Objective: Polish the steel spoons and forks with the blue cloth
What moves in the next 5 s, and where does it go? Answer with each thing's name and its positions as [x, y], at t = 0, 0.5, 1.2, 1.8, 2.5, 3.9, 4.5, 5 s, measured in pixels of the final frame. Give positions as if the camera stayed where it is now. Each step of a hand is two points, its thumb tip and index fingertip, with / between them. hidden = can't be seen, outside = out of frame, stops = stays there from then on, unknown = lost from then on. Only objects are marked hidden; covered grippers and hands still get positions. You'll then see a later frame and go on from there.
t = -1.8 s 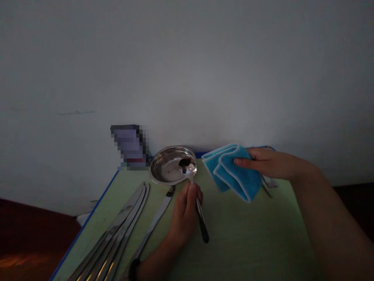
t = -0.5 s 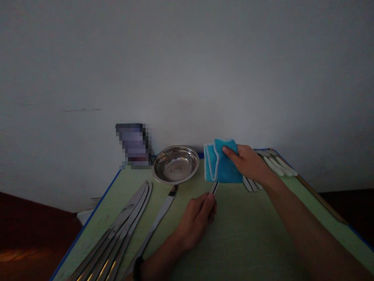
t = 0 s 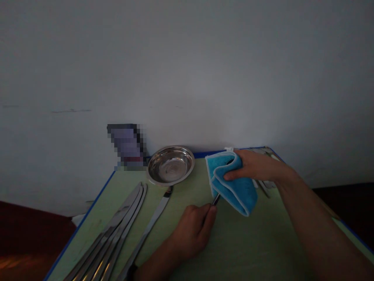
blue cloth: [232, 181] [219, 164] [216, 163] [197, 178] [210, 158] [190, 176] [208, 158] [205, 160]
round steel spoon: [216, 200] [207, 192] [209, 177] [197, 170] [207, 181] [190, 171] [205, 180] [203, 185]
left hand: [218, 209]/[214, 229] [198, 189]/[201, 213] [204, 191]/[201, 204] [199, 189]/[200, 198] [204, 194]/[201, 209] [194, 190]/[196, 200] [204, 191]/[204, 206] [205, 191]/[205, 206]
right hand: [225, 179]/[221, 169] [220, 155]/[222, 160] [220, 149]/[215, 154] [196, 169]/[194, 171] [211, 151]/[209, 150] [190, 170]/[188, 175] [208, 153]/[205, 153] [210, 150]/[204, 153]

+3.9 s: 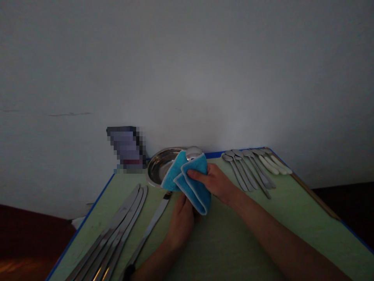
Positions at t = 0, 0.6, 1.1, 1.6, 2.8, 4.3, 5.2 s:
blue cloth: [189, 178] [207, 160] [205, 162] [193, 177] [211, 162] [210, 161] [187, 182]
round steel spoon: [190, 173] [204, 182] [203, 186] [195, 173] [209, 187] [207, 183] [190, 169]
left hand: [194, 192]/[196, 202] [204, 193]/[204, 208] [205, 193]/[205, 208] [198, 190]/[199, 203] [206, 199]/[206, 223] [202, 195]/[202, 221] [190, 189]/[192, 209]
right hand: [190, 173]/[187, 177] [207, 155]/[205, 155] [209, 152]/[203, 155] [197, 174]/[193, 172] [211, 151]/[208, 155] [209, 151]/[207, 154] [189, 174]/[188, 180]

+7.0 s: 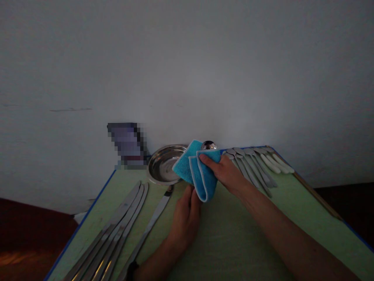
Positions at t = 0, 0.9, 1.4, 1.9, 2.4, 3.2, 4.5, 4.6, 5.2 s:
blue cloth: [198, 169] [238, 208] [243, 181] [247, 182] [227, 175] [227, 178] [235, 174] [233, 168] [234, 132]
round steel spoon: [202, 168] [209, 193] [210, 164] [212, 167] [201, 164] [202, 164] [200, 152] [199, 148] [197, 141]
left hand: [199, 190]/[202, 199] [196, 193]/[204, 201] [188, 155]/[192, 145] [211, 178]/[204, 155] [204, 173]/[209, 159] [195, 169]/[198, 153] [204, 148]/[204, 134] [202, 141]/[203, 135] [200, 149]/[202, 159]
right hand: [202, 156]/[201, 164] [216, 207]/[228, 204] [227, 172]/[232, 178] [229, 176]/[235, 178] [209, 167]/[222, 177] [215, 172]/[224, 178] [225, 161]/[226, 169] [224, 158]/[223, 167] [258, 116]/[232, 130]

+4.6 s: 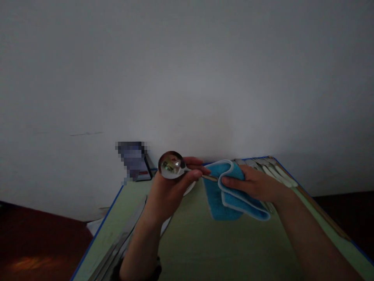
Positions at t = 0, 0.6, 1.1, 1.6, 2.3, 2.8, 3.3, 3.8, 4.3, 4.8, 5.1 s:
blue cloth: [231, 192] [232, 154] [217, 176] [222, 182] [224, 191] [215, 168] [227, 186] [221, 208] [230, 198] [225, 195] [209, 196]
round steel spoon: [199, 174] [197, 166] [205, 186] [205, 190] [207, 195] [197, 175] [200, 187] [203, 195] stops
left hand: [201, 170]/[202, 163] [200, 175]/[202, 182] [209, 192]/[204, 211] [200, 195]/[202, 206] [204, 197]/[208, 207] [200, 182]/[200, 194] [189, 189]/[187, 199] [199, 194]/[195, 207] [189, 192]/[185, 204] [193, 193]/[191, 204] [201, 194]/[200, 202]
right hand: [223, 183]/[223, 189] [254, 142]/[230, 151] [214, 178]/[219, 181] [214, 188]/[216, 180] [216, 189]/[219, 188] [212, 167]/[212, 167] [224, 189]/[221, 183] [210, 206]/[220, 208] [225, 198]/[230, 198] [222, 200]/[222, 198] [207, 203]/[213, 202]

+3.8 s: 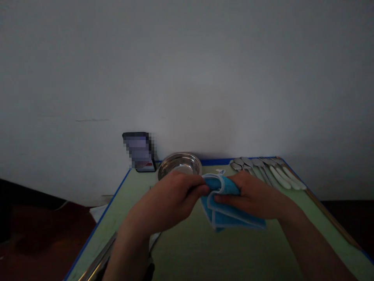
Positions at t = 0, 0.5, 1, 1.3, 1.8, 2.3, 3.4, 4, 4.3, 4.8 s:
blue cloth: [228, 205] [238, 194] [234, 192] [215, 191] [247, 179] [240, 176] [236, 168] [243, 188] [241, 186] [236, 164]
round steel spoon: [209, 190] [208, 186] [208, 187] [209, 188] [209, 178] [211, 181] [206, 172] [208, 180] [207, 176] [205, 174]
left hand: [206, 188]/[201, 201] [196, 185]/[191, 197] [201, 187]/[197, 197] [208, 189]/[206, 196] [193, 183]/[191, 192] [205, 187]/[197, 197] [198, 178]/[192, 190] [199, 186]/[191, 196] [197, 184]/[189, 194] [198, 181]/[192, 193]
right hand: [217, 201]/[227, 205] [234, 194]/[237, 195] [230, 196]/[229, 195] [214, 198]/[220, 197] [242, 182]/[237, 180] [229, 170]/[238, 176] [237, 155]/[240, 168] [241, 193]/[231, 150] [241, 181]/[230, 158] [250, 147]/[243, 155]

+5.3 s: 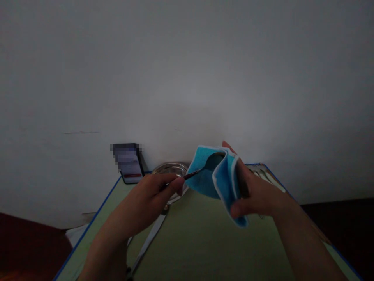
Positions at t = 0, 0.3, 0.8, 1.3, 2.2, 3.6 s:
round steel spoon: [193, 173] [191, 177] [189, 181] [189, 180] [193, 178] [192, 177]
left hand: [184, 181]/[180, 196] [184, 183]/[180, 198] [182, 187]/[177, 203] [186, 184]/[180, 201] stops
right hand: [228, 209]/[227, 147] [223, 170]/[223, 146] [230, 152]/[216, 153] [218, 169]/[215, 158] [218, 174]/[219, 160] [229, 157]/[221, 160]

